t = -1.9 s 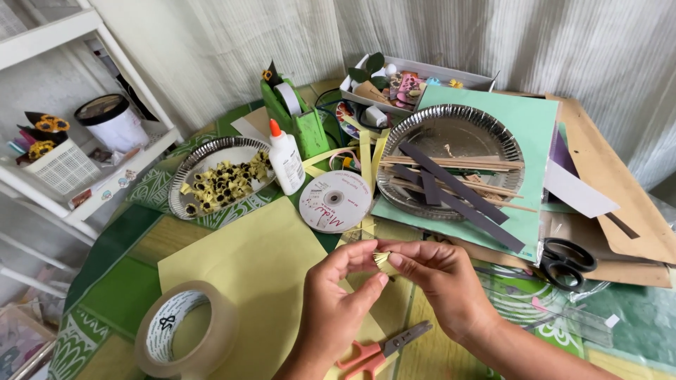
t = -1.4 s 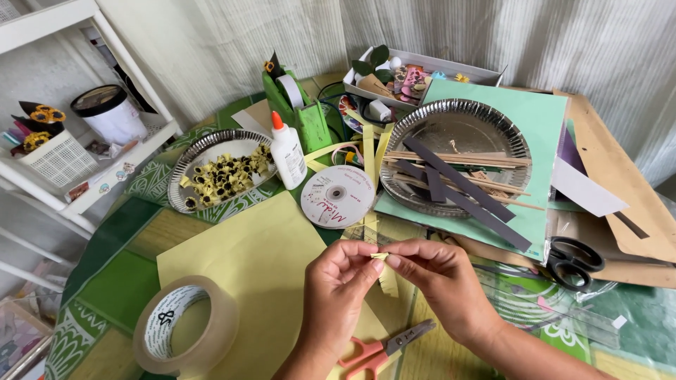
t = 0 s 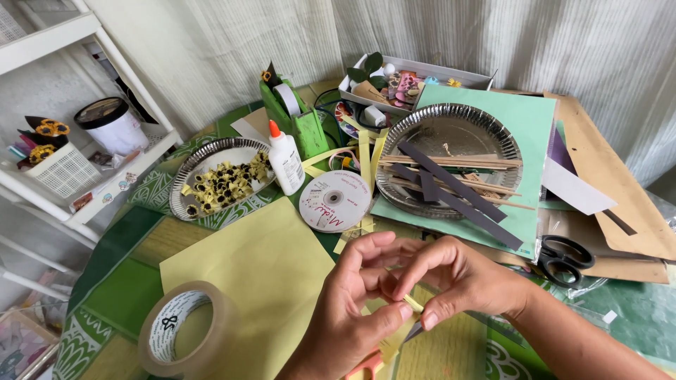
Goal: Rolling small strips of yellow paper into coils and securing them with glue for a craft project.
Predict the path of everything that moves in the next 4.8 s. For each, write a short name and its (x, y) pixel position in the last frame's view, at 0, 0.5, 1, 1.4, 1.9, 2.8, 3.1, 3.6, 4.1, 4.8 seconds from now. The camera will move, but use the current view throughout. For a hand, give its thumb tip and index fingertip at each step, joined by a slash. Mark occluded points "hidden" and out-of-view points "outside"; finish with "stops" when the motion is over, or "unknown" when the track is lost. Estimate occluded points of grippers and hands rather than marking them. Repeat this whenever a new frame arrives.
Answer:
fringed yellow paper strip: (409, 309) (408, 294) (401, 286) (397, 281) (403, 284) (403, 290) (406, 291) (383, 263) (382, 262) (381, 274)
left hand: (409, 310)/(397, 242) (404, 300)/(378, 222) (406, 294)/(366, 222) (400, 288)/(361, 218) (401, 292)/(366, 217) (403, 290)/(369, 222) (405, 295)/(372, 224) (384, 268)/(360, 227) (383, 267)/(378, 254) (380, 267)/(382, 256)
right hand: (427, 324)/(398, 300) (413, 310)/(394, 291) (402, 290)/(389, 282) (409, 316)/(380, 269) (408, 301)/(390, 282) (409, 297)/(382, 278) (419, 308)/(384, 283) (392, 279)/(396, 253) (389, 277)/(385, 263) (392, 271)/(387, 263)

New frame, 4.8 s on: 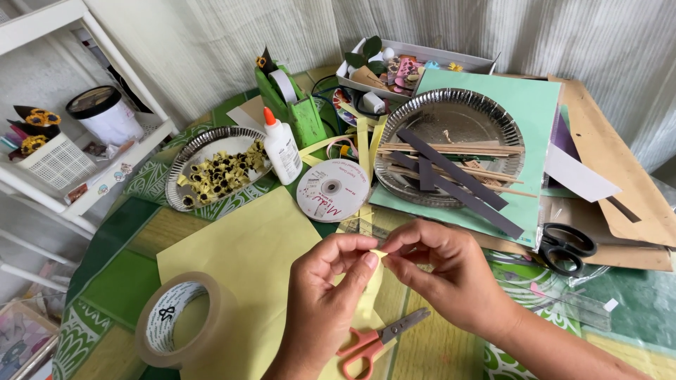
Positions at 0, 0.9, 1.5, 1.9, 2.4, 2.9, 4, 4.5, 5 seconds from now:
fringed yellow paper strip: (376, 263) (398, 245) (430, 243) (423, 249) (417, 255) stops
left hand: (375, 257)/(378, 246) (381, 213)/(385, 220) (432, 215)/(422, 203) (420, 238)/(415, 223) (411, 239)/(412, 231) (419, 243)/(409, 220) (417, 243)/(412, 227) (408, 236)/(411, 234) (406, 238)/(411, 226)
right hand: (387, 260)/(383, 253) (401, 229)/(393, 222) (436, 225)/(431, 216) (427, 233)/(421, 227) (421, 240)/(414, 234) (424, 238)/(420, 233) (419, 242)/(413, 235) stops

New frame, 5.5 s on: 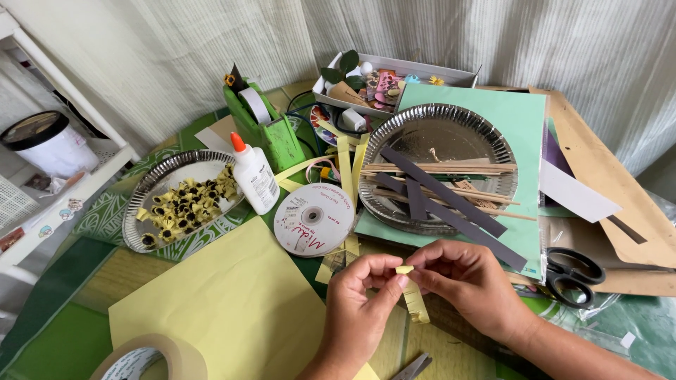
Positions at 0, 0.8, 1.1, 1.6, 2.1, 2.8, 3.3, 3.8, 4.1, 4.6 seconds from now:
fringed yellow paper strip: (411, 289) (411, 290) (410, 290) (410, 286) (411, 285) (410, 285) (408, 272) (406, 273) (407, 267) (408, 277)
right hand: (411, 276)/(405, 269) (412, 276)/(409, 270) (412, 277)/(407, 270) (412, 276)/(412, 269) (411, 274)/(413, 266) (410, 275)/(412, 264) (413, 272)/(416, 260) (410, 273)/(414, 261) (413, 269)/(420, 256) (412, 274)/(414, 265)

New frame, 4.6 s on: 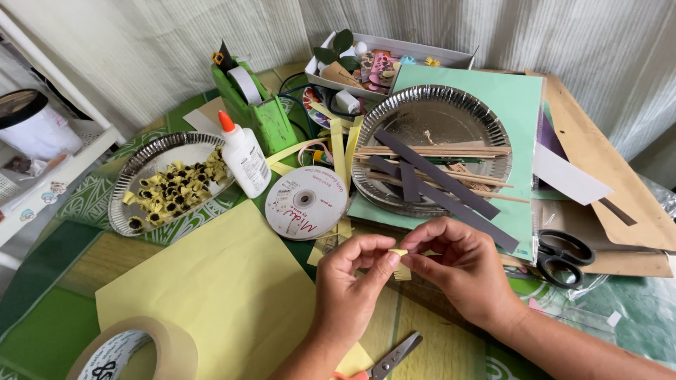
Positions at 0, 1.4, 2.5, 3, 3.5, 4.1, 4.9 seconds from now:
fringed yellow paper strip: (400, 262) (402, 262) (401, 256) (402, 253) (403, 261) (416, 248) hidden
left hand: (396, 254)/(394, 244) (394, 254)/(397, 250) (396, 254)/(400, 251) (388, 255)/(392, 236) (398, 263)/(401, 256) (422, 270)/(417, 254) (421, 217)/(427, 203)
right hand: (405, 259)/(407, 249) (405, 261)/(406, 240) (407, 259)/(406, 237) (410, 260)/(412, 233) (412, 262)/(411, 242) (427, 265)/(452, 206) (521, 101)/(397, 78)

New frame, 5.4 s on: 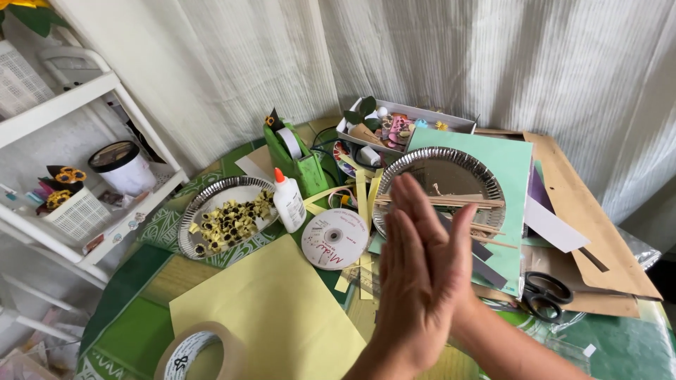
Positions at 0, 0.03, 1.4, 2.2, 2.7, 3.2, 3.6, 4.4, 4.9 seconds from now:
fringed yellow paper strip: hidden hidden (397, 228) hidden hidden hidden hidden (426, 275) (414, 291)
left hand: (450, 255)/(406, 206) (448, 253)/(401, 203) (384, 235)/(383, 226) (437, 308)/(445, 299) (472, 292)/(423, 257) (363, 264)/(322, 228) (358, 275)/(331, 233) (426, 280)/(427, 267) (497, 295)/(465, 247)
right hand: (474, 226)/(405, 187) (466, 245)/(398, 202) (398, 239)/(421, 176) (477, 249)/(414, 230) unknown

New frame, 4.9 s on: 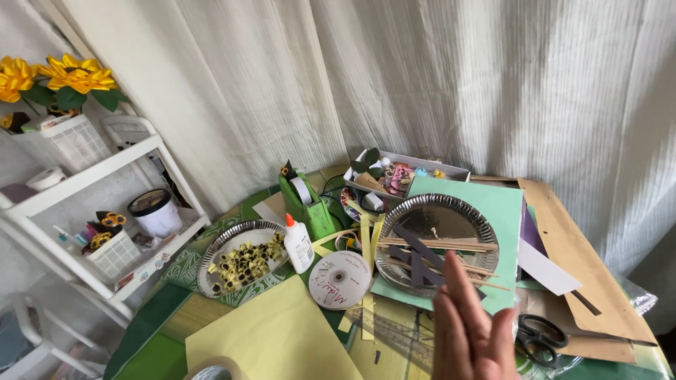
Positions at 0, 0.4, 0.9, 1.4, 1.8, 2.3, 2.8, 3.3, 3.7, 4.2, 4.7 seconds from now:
fringed yellow paper strip: (404, 318) (398, 329) (392, 342) (412, 323) (409, 317) (415, 320) (416, 320) (413, 313) (414, 308) (411, 306) (400, 302)
left hand: (479, 324)/(451, 280) (351, 305)/(329, 273) (350, 301)/(333, 263) (411, 325)/(406, 311) (408, 319)/(404, 316) (409, 328)/(418, 313) (408, 320)/(410, 315) (405, 322)/(407, 308) (404, 312)/(391, 282) (407, 311)/(380, 262) (403, 307)/(369, 258)
right hand: (510, 304)/(453, 260) (378, 374)/(376, 316) (393, 353)/(405, 286) (418, 318)/(424, 265) (421, 320)/(418, 269) (423, 323)/(413, 273) (423, 323)/(415, 273) (421, 319)/(419, 270) (420, 317)/(435, 260) (420, 318)/(425, 276) (412, 337)/(430, 268)

